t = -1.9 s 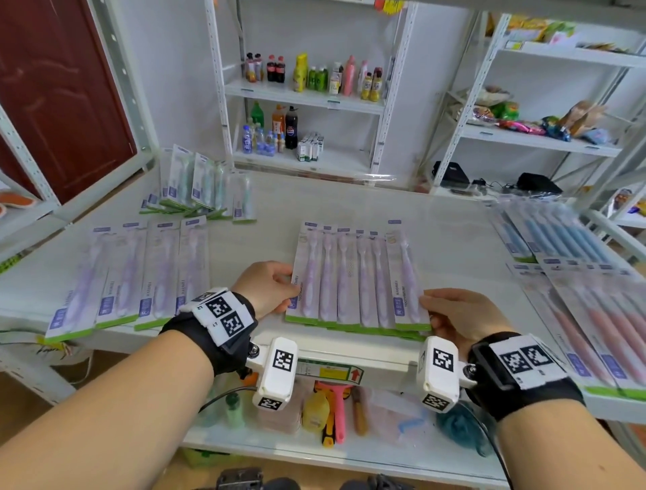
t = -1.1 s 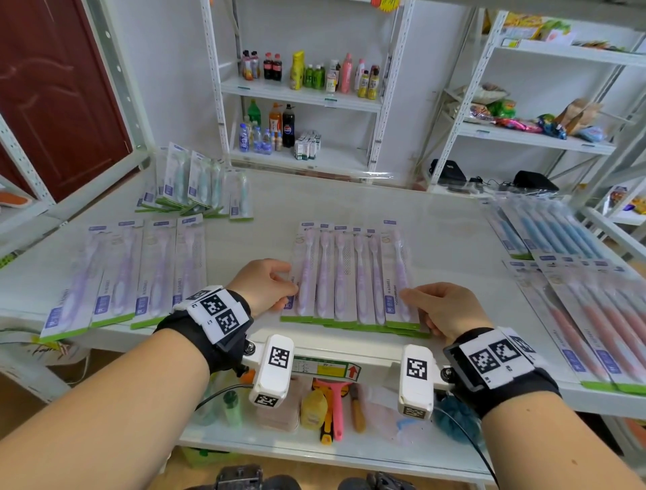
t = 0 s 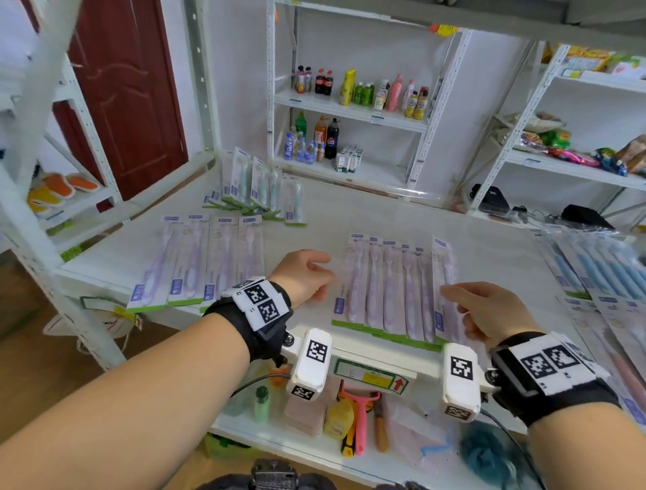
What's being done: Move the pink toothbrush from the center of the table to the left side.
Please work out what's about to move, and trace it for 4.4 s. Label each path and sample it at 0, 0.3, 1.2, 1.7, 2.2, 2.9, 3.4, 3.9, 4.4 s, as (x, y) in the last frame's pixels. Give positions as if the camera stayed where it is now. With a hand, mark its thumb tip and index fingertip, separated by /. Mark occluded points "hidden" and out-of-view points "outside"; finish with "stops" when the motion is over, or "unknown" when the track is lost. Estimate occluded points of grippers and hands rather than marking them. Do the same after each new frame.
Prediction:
purple toothbrush pack: (156, 263) (156, 263) (128, 258) (103, 238) (214, 223) (367, 256) (403, 268) (413, 273) (416, 277)
purple toothbrush pack: (250, 258) (250, 258) (248, 261) (255, 260) (318, 237) (435, 274) (432, 283) (435, 289) (432, 289)
left hand: (326, 278)/(327, 259) (228, 248)/(229, 235) (144, 284)/(128, 253) (119, 258)/(127, 264) (218, 248)/(228, 245) (352, 282)/(363, 278) (386, 289)/(397, 288) (401, 293)/(409, 285) (403, 297)/(413, 283)
right hand: (440, 285)/(445, 290) (344, 254)/(352, 259) (248, 291)/(268, 280) (261, 288)/(279, 281) (316, 260)/(325, 269) (448, 299)/(448, 293) (450, 304)/(443, 304) (446, 306)/(447, 295) (449, 309)/(444, 284)

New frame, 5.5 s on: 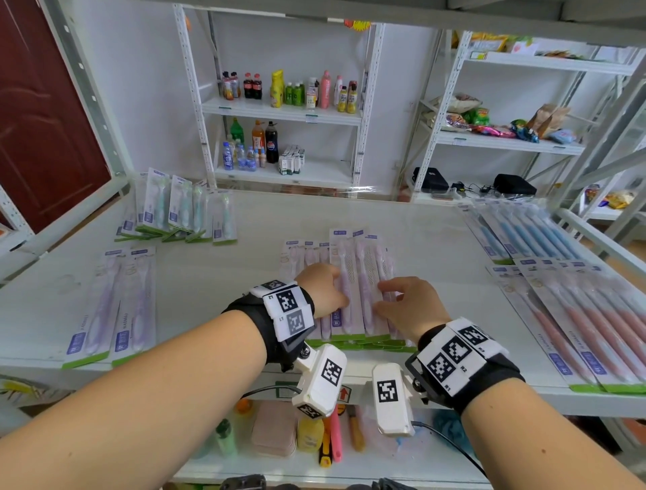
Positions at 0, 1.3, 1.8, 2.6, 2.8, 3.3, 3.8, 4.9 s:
purple toothbrush pack: (98, 307) (98, 307) (98, 307) (98, 307) (98, 307) (59, 311) (34, 316) (240, 266)
purple toothbrush pack: (136, 305) (136, 305) (136, 305) (136, 305) (136, 305) (133, 301) (142, 301) (370, 223)
left hand: (344, 296)/(339, 286) (358, 305)/(356, 274) (350, 299)/(350, 271) (143, 291)/(148, 273) (117, 310)/(100, 291) (102, 331)/(76, 299) (83, 336)/(71, 311) (250, 285)/(249, 292)
right hand: (380, 299)/(377, 280) (383, 300)/(375, 283) (379, 294)/(374, 274) (217, 293)/(224, 277) (167, 310)/(186, 295) (119, 343)/(171, 305) (153, 340)/(183, 326) (366, 262)/(375, 283)

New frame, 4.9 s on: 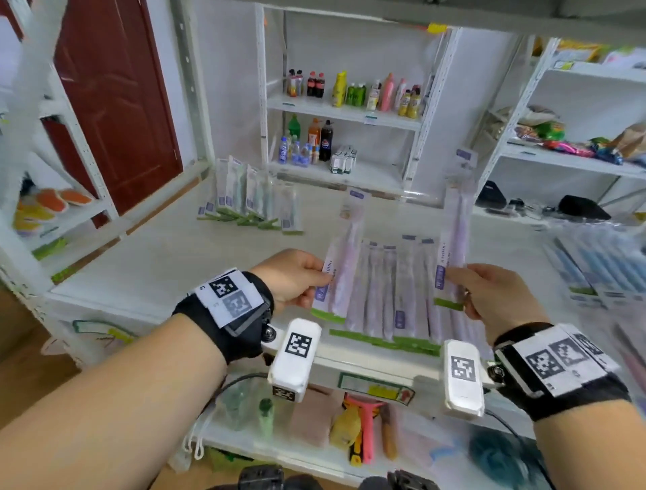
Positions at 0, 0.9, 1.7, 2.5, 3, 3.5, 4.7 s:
purple toothbrush pack: (342, 258) (393, 284) (393, 287) stops
purple toothbrush pack: (455, 232) (473, 259) (469, 254) (409, 244) (374, 276) (378, 280) (379, 282)
left hand: (326, 277)/(327, 283) (383, 300)/(377, 274) (384, 300)/(378, 296) (397, 254)/(399, 254) (361, 270)/(361, 268) (370, 279)/(370, 275) (385, 281)/(378, 258)
right hand: (445, 271)/(452, 293) (468, 290)/(464, 299) (466, 284)/(463, 296) (410, 284)/(424, 299) (452, 294)/(458, 275) (436, 303)/(447, 278) (415, 310)/(430, 277)

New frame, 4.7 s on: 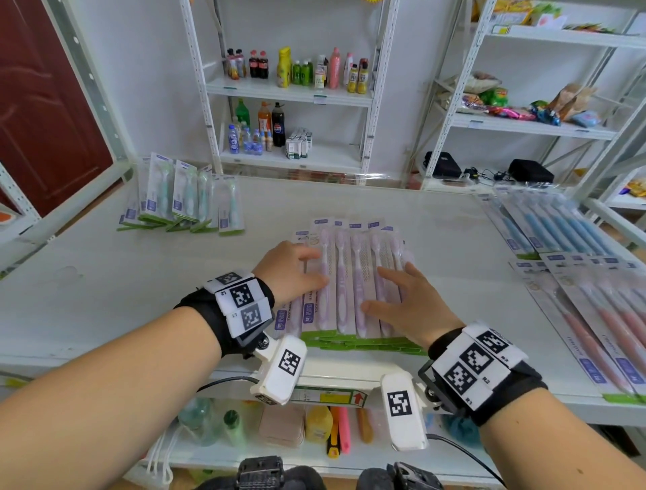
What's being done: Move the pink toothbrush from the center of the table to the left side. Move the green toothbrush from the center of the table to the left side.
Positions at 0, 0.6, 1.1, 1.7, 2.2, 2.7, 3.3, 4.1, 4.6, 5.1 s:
purple toothbrush pack: (359, 282) (359, 282) (359, 283) (363, 280) (379, 265) (391, 234) (391, 214) (388, 214) (383, 212) (383, 212)
purple toothbrush pack: (342, 281) (342, 281) (342, 282) (346, 279) (362, 264) (379, 232) (378, 213) (375, 212) (369, 213) (369, 213)
purple toothbrush pack: (323, 277) (322, 275) (322, 279) (324, 277) (342, 263) (361, 232) (362, 212) (359, 210) stops
purple toothbrush pack: (381, 282) (381, 282) (381, 282) (384, 279) (399, 265) (409, 234) (407, 213) (405, 213) (398, 211) (398, 211)
purple toothbrush pack: (400, 273) (400, 273) (409, 287) (421, 288) (434, 269) (432, 231) (424, 208) (419, 206) (413, 209) (413, 209)
row of purple toothbrush packs: (343, 293) (343, 293) (346, 292) (349, 290) (365, 276) (381, 243) (381, 221) (379, 221) (375, 219) (375, 219)
left hand: (327, 275)/(320, 250) (350, 301)/(351, 279) (326, 287)/(321, 264) (330, 292)/(322, 268) (348, 279)/(345, 273) (365, 244)/(359, 242) (366, 223)/(357, 219) (380, 232)/(378, 208) (379, 226)/(378, 204) (349, 223)/(348, 206)
right hand: (360, 303)/(375, 264) (363, 308)/(376, 267) (394, 299)/(410, 266) (402, 307)/(410, 271) (420, 296)/(420, 285) (427, 255)/(429, 248) (419, 231)/(420, 218) (399, 238)/(400, 212) (401, 232)/(400, 208) (380, 228)/(380, 207)

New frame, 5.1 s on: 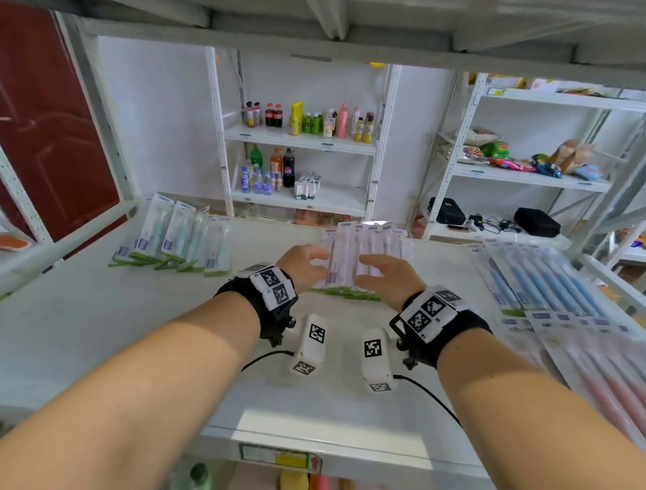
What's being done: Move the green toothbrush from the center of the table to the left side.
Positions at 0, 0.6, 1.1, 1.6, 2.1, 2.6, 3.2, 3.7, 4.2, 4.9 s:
green toothbrush pack: (218, 245) (218, 245) (210, 246) (204, 241) (179, 254) (152, 282) (148, 293) (170, 291) (184, 286) (251, 332)
green toothbrush pack: (152, 228) (152, 228) (152, 232) (155, 230) (125, 241) (78, 266) (57, 275) (50, 273) (24, 251) (184, 318)
green toothbrush pack: (178, 231) (178, 231) (173, 233) (176, 232) (150, 243) (111, 266) stops
green toothbrush pack: (196, 240) (196, 240) (190, 241) (191, 239) (166, 250) (130, 276) stops
pile of green toothbrush packs: (133, 241) (133, 241) (135, 228) (139, 223) (111, 233) (68, 257) (65, 266) stops
left hand: (326, 270)/(328, 253) (183, 257)/(186, 243) (143, 241)/(131, 230) (158, 241)/(147, 224) (125, 257)/(124, 238) (79, 284)/(88, 259) (64, 278)/(62, 278) (65, 277)/(41, 292) (39, 249)/(11, 263) (192, 320)/(191, 316)
right hand: (354, 277)/(358, 256) (225, 263)/(243, 247) (193, 247)/(214, 237) (177, 248)/(204, 236) (147, 264)/(178, 247) (122, 290)/(145, 275) (133, 305)/(167, 287) (182, 306)/(192, 303) (185, 307)/(205, 305) (241, 359)/(263, 345)

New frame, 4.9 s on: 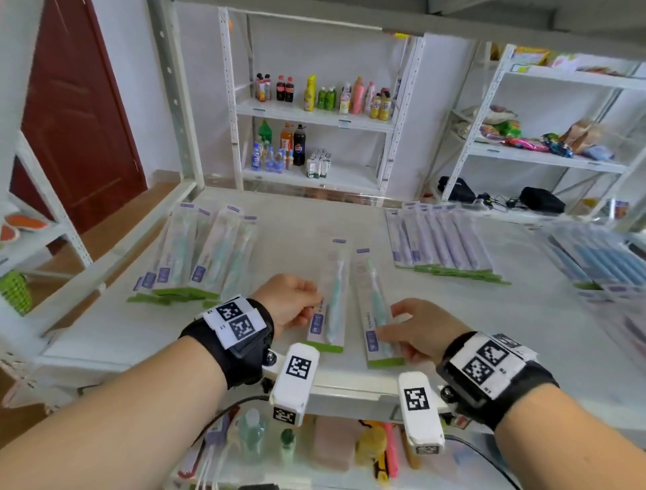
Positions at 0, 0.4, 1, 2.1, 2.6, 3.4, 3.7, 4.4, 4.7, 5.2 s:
green toothbrush pack: (376, 307) (384, 319) (383, 328) (391, 328) (338, 320) stops
green toothbrush pack: (331, 295) (344, 307) (349, 315) (356, 321) (331, 346) stops
green toothbrush pack: (216, 251) (216, 251) (216, 251) (216, 251) (216, 251) (217, 243) (211, 243) (266, 245) (287, 268) (310, 298)
green toothbrush pack: (238, 261) (238, 261) (238, 261) (238, 261) (238, 261) (238, 259) (241, 256) (318, 261) (336, 293) (335, 314)
left hand: (317, 297)/(320, 293) (325, 312)/(326, 295) (331, 314)/(329, 297) (363, 330)/(357, 295) (264, 268)/(261, 258) (220, 256)/(204, 246) (201, 249)/(188, 249) (257, 251)/(257, 247) (276, 274)/(279, 267) (300, 304)/(301, 283)
right hand: (372, 333)/(382, 319) (369, 341)/(378, 298) (364, 346)/(369, 306) (363, 349)/(370, 304) (313, 284)/(323, 271) (225, 268)/(246, 269) (234, 265)/(249, 270) (312, 268)/(322, 259) (326, 301)/(339, 268) (321, 317)/(330, 279)

